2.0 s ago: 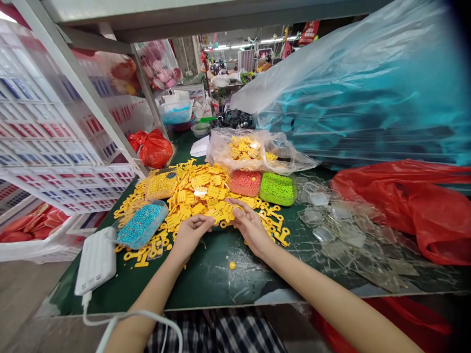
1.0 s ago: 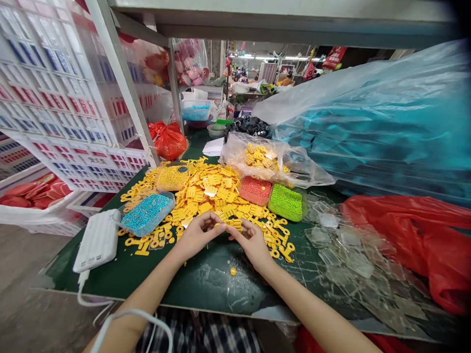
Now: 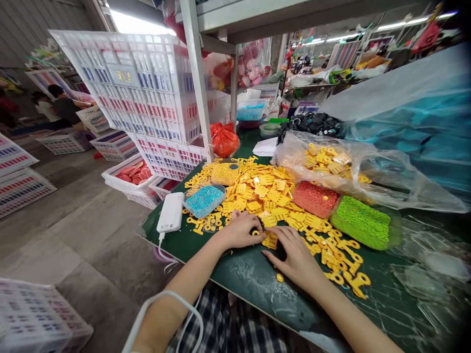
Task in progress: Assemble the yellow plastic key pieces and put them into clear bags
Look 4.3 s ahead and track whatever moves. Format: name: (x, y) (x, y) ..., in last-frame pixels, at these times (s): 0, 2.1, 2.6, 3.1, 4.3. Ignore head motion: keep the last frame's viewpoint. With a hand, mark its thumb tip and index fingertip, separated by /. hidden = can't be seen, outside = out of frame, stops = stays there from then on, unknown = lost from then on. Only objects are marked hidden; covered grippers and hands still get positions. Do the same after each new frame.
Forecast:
right hand: (266, 248)/(264, 232) (274, 225)/(273, 230) (273, 228)/(273, 234) (279, 228)/(278, 237) (279, 234)/(279, 241)

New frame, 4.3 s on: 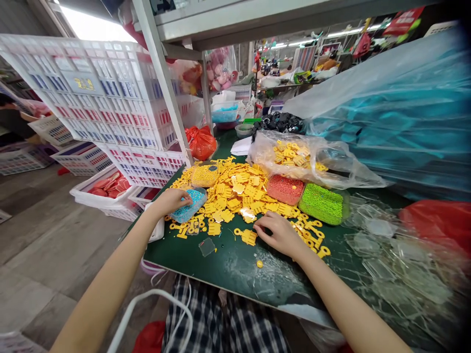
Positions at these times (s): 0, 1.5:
left hand: (190, 201)/(189, 204) (258, 230)/(258, 232)
right hand: (255, 226)/(257, 233) (251, 244)/(258, 232)

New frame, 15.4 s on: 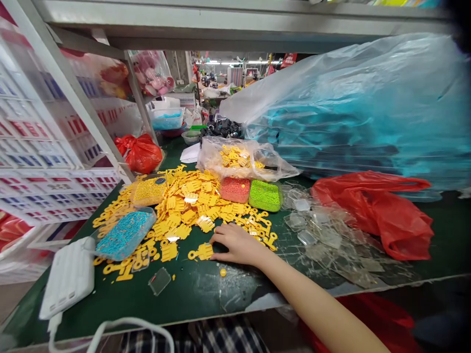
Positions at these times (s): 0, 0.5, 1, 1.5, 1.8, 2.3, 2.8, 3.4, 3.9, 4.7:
right hand: (209, 261)/(212, 246) (209, 259)/(211, 248) (209, 258)/(212, 248) (208, 258)/(213, 247) (207, 258)/(213, 246) (207, 258)/(213, 248) (207, 257)/(213, 249) (207, 259)/(211, 248) (206, 257)/(213, 248) (210, 250)/(216, 248)

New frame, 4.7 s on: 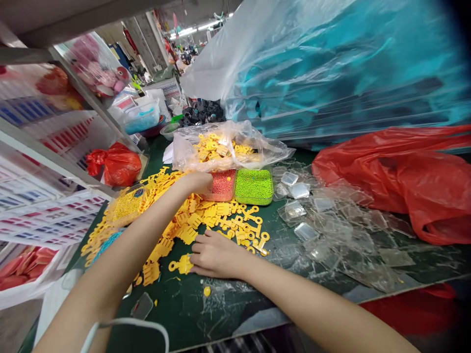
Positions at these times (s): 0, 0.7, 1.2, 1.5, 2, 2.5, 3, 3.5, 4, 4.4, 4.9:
right hand: (189, 272)/(199, 264) (191, 270)/(200, 263) (192, 268)/(201, 262) (192, 266)/(201, 262) (194, 273)/(201, 269) (194, 273)/(199, 270) (192, 272)/(200, 270) (193, 269)/(196, 269) (189, 266)/(196, 267) (192, 254)/(198, 255) (194, 268)/(201, 263)

